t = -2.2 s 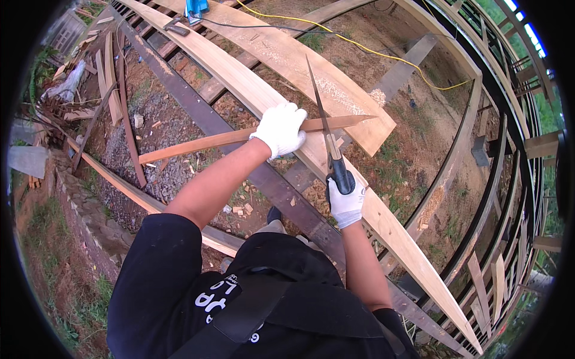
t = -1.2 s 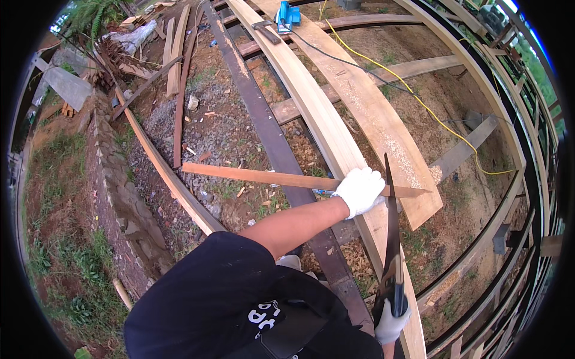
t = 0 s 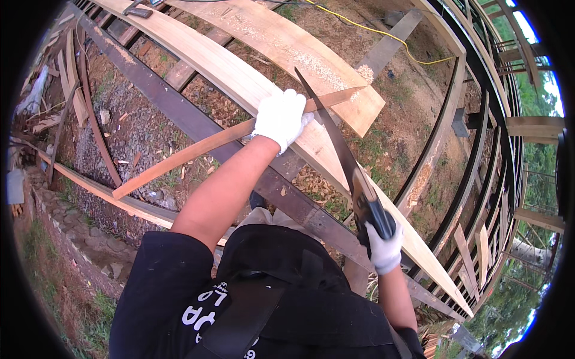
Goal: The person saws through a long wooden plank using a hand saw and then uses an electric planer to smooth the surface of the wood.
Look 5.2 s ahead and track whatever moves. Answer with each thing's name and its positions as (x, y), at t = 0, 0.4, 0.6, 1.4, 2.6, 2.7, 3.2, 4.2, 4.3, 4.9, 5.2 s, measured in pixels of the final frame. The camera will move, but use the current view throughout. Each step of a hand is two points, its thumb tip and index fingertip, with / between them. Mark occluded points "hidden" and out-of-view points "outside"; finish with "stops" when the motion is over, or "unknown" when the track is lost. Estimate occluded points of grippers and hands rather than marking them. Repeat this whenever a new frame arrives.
hand saw with black handle: (350, 166) (349, 156) (351, 152) (367, 170) (357, 162) (365, 176) (416, 196) (367, 187) (369, 185) (387, 145) (391, 145)
thin reddish-brown wooden stick: (235, 132) (241, 133) (243, 131) (233, 142) (290, 89) (293, 87) (280, 84) (204, 200) (201, 206) (190, 239) (190, 246)
left hand: (312, 113)/(300, 105) (312, 115)/(300, 107) (316, 116)/(307, 106) (318, 116)/(307, 108) (288, 99)/(274, 87) (288, 99)/(274, 85) (290, 91)/(272, 76) (215, 205)/(208, 195) (210, 212)/(204, 201) (199, 238)/(192, 232) (199, 243)/(192, 240)
right hand: (363, 218)/(370, 207) (364, 210)/(365, 203) (368, 203)/(368, 195) (384, 215)/(383, 206) (354, 197)/(355, 187) (356, 213)/(356, 203) (396, 230)/(400, 226) (336, 240)/(351, 227) (335, 240)/(352, 226) (367, 173)/(380, 159) (366, 168)/(380, 156)

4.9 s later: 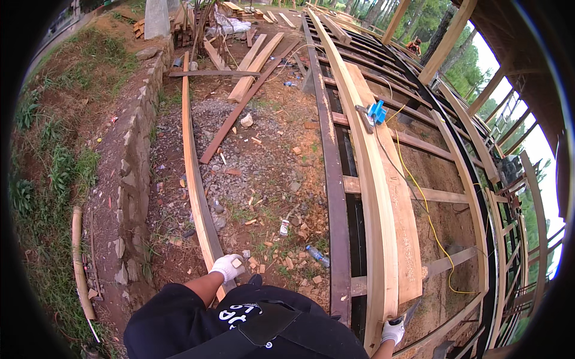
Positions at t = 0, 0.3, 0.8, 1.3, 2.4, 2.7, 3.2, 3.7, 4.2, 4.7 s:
hand saw with black handle: (407, 314) (409, 315) (409, 317) (414, 253) (411, 246) stops
thin reddish-brown wooden stick: (236, 263) (228, 266) (227, 263) (235, 248) (220, 230) (228, 215) (267, 162) (315, 146) (301, 108) (287, 125)
left hand: (245, 270)/(242, 261) (238, 272)/(232, 264) (239, 269)/(231, 261) (245, 255)/(235, 247) (228, 234)/(224, 231) (235, 219)/(232, 215) (277, 166)/(275, 162) (279, 158)/(282, 140) (274, 126)/(268, 123) (256, 134)/(253, 130)
right hand: (387, 322)/(398, 320) (388, 319)/(399, 318) (386, 325)/(402, 322) (398, 278)/(408, 270) (351, 226)/(352, 221) (355, 231)/(360, 229) (301, 212)/(316, 197) (316, 140)/(316, 142) (378, 111)/(385, 115) (381, 116)/(381, 118)

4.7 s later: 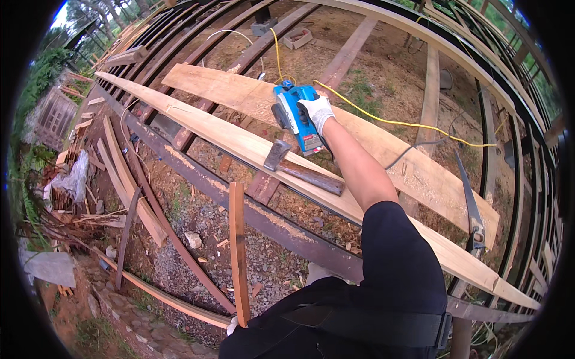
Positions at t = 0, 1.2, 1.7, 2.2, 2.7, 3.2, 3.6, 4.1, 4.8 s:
thin reddish-brown wooden stick: (238, 254) (372, 274) (365, 280) (381, 266) (376, 271) (365, 280) (381, 267) stops
blue electric planer: (298, 115) (429, 289) (404, 276) (455, 221) (426, 257) (403, 284) (445, 228) (433, 241) (443, 228)
left hand: (252, 318)/(241, 313) (350, 315)/(341, 306) stops
right hand: (297, 101)/(299, 102) (435, 299)/(436, 289) (402, 284)/(407, 281) (472, 209)/(468, 212) (427, 261)/(429, 259) (404, 291)/(409, 288) (456, 214)/(452, 217) (438, 238)/(451, 225) (452, 223)/(461, 209)

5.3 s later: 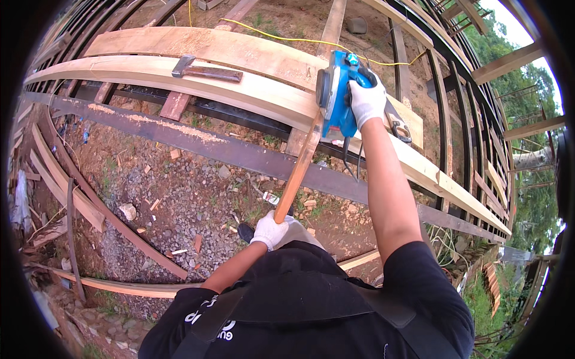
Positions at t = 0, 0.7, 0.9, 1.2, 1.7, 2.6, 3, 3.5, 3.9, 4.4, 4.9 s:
thin reddish-brown wooden stick: (301, 167) (301, 164) (304, 161) (304, 165) (296, 179) (296, 184) (303, 168) (293, 185) (302, 168) (292, 189) (303, 167)
blue electric planer: (342, 94) (337, 95) (351, 81) (358, 137) (329, 153) (328, 155) (343, 89) (326, 161) (340, 89) (320, 164) (347, 83)
right hand: (350, 81)/(356, 73) (344, 83)/(351, 74) (360, 66)/(365, 58) (370, 135)/(377, 119) (334, 157)/(343, 140) (333, 161)/(340, 144) (351, 68)/(353, 60) (331, 166)/(337, 148) (347, 70)/(351, 62) (326, 172)/(331, 152) (355, 68)/(358, 61)

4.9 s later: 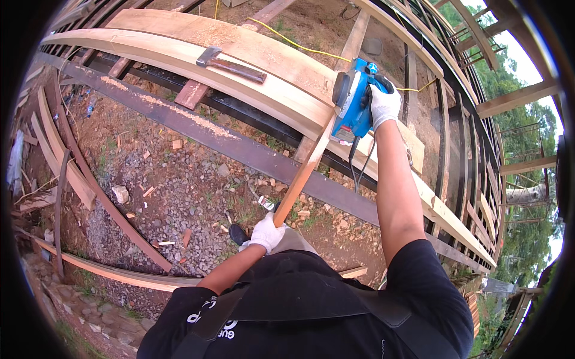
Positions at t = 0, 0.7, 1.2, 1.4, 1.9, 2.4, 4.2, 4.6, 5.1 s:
thin reddish-brown wooden stick: (303, 175) (299, 178) (287, 197) (292, 189) (293, 167) (286, 155) (359, 264) (370, 285) (401, 266)
blue electric planer: (358, 99) (334, 114) (316, 178) (323, 155) (354, 101) (401, 229) (447, 304) (442, 295) (429, 288)
left hand: (283, 224)/(274, 218) (281, 225)/(274, 220) (282, 225)/(273, 219) (281, 226)/(273, 219) (272, 223)/(263, 213) (259, 203)/(255, 204) (346, 281)/(333, 282) (364, 310)/(355, 312) (396, 284)/(389, 283)
right hand: (367, 85)/(371, 79) (345, 102)/(349, 90) (320, 185)/(327, 166) (330, 159)/(337, 142) (371, 85)/(375, 78) (420, 237)/(430, 227) (456, 310)/(456, 311) (450, 297)/(453, 295) (438, 285)/(440, 282)

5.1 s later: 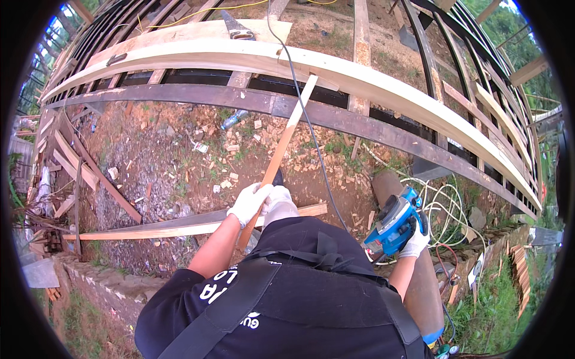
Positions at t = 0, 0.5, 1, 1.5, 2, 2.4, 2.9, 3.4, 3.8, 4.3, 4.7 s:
thin reddish-brown wooden stick: (277, 160) (283, 153) (291, 159) (297, 159) (298, 161) (293, 159) (288, 155) (291, 156) (250, 171) (333, 119) (326, 126)
blue electric planer: (395, 224) (396, 231) (403, 224) (404, 220) (405, 226) (400, 226) (393, 230) (393, 223) (401, 214) (405, 162) (374, 127)
left hand: (270, 189)/(269, 192) (280, 185)/(278, 188) (293, 189)/(286, 189) (298, 189)/(289, 193) (299, 189)/(292, 195) (294, 187)/(293, 192) (287, 185)/(285, 190) (296, 185)/(293, 189) (251, 229)/(241, 227) (321, 155)/(304, 145) (313, 164)/(306, 161)
right hand: (413, 218)/(420, 212) (413, 225)/(419, 220) (416, 219)/(424, 212) (415, 214)/(422, 207) (416, 222)/(422, 214) (411, 222)/(417, 215) (404, 228)/(412, 220) (406, 221)/(413, 214) (415, 208)/(422, 200) (416, 162)/(427, 155) (377, 130)/(386, 118)

